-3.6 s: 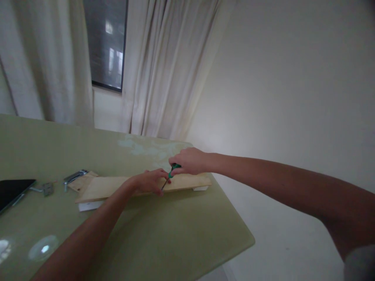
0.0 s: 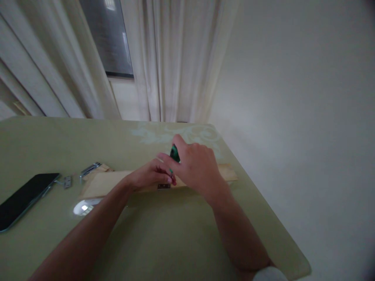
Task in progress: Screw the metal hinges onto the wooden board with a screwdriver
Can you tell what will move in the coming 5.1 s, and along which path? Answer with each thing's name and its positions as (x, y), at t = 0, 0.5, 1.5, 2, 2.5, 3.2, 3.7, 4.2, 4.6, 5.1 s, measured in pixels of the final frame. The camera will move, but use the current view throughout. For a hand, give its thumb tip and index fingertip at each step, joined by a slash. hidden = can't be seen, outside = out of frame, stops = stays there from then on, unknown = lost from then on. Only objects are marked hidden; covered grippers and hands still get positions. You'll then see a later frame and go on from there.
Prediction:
right hand: (160, 154)/(173, 149) (162, 153)/(170, 146) (160, 156)/(168, 150) (162, 160)/(166, 152) (164, 157)/(166, 145) (162, 157)/(169, 148) (165, 157)/(170, 150) (160, 158)/(167, 139) (160, 157)/(164, 137) (158, 160)/(161, 142)

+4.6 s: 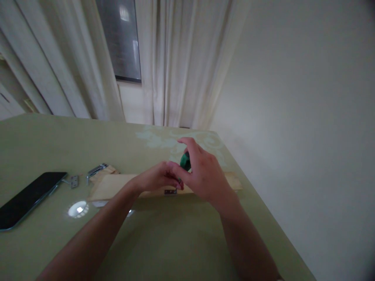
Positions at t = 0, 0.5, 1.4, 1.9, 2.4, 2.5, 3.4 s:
right hand: (173, 162)/(177, 143) (170, 165)/(173, 147) (170, 165)/(175, 150) (174, 165)/(172, 151) (173, 164)/(176, 146) stops

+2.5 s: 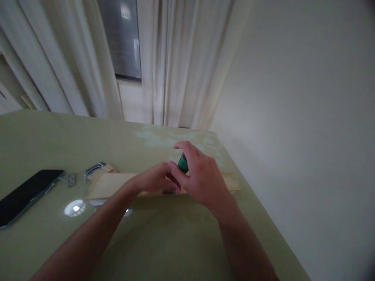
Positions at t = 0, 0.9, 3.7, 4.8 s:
right hand: (173, 163)/(175, 148) (172, 162)/(176, 147) (179, 159)/(181, 154) (178, 160)/(181, 155)

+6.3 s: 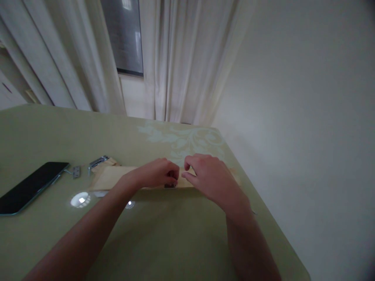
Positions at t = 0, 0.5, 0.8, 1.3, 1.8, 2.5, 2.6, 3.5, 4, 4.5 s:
green-handled screwdriver: (188, 177) (183, 183) (182, 183) hidden hidden (184, 185) (194, 187) (216, 173) (179, 213) (87, 153)
long wooden board: (166, 178) (166, 178) (166, 178) (166, 178) (166, 178) (166, 178) (166, 178) (166, 178) (166, 178) (176, 175)
small metal hinge: (169, 186) (171, 186) (171, 184) (171, 182) (170, 184) (172, 185) (173, 185) (78, 163) (77, 173) (77, 173)
left hand: (174, 183)/(175, 185) (174, 179)/(174, 180) (137, 164)/(138, 164) (83, 175)/(81, 175) (88, 172)/(91, 170) (167, 185)/(168, 183) (168, 186)/(167, 185) (88, 160)/(83, 161) (128, 186)/(136, 174) (94, 158)/(96, 156)
right hand: (184, 174)/(187, 174) (174, 187)/(175, 181) (174, 185)/(178, 182) (174, 187)/(177, 180) (174, 187)/(178, 181) (178, 187)/(177, 182) (183, 184)/(183, 179) (225, 163)/(222, 169) (184, 204)/(189, 202) (220, 191)/(224, 168)

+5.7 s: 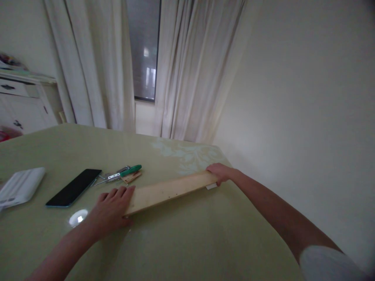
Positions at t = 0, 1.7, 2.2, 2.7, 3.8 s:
long wooden board: (171, 190) (140, 177) stops

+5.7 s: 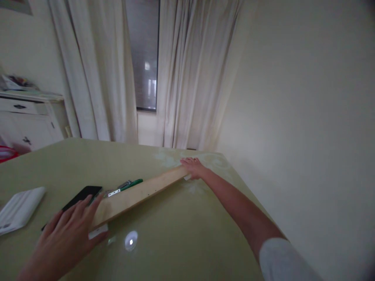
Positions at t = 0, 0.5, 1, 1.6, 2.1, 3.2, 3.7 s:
long wooden board: (146, 190) (152, 193) (193, 206) (196, 203) stops
right hand: (183, 174)/(181, 166) (191, 179)/(190, 174) (241, 213)/(236, 198) (234, 217)/(228, 185) (195, 219)/(193, 210) (196, 225)/(192, 223) (196, 225)/(192, 223)

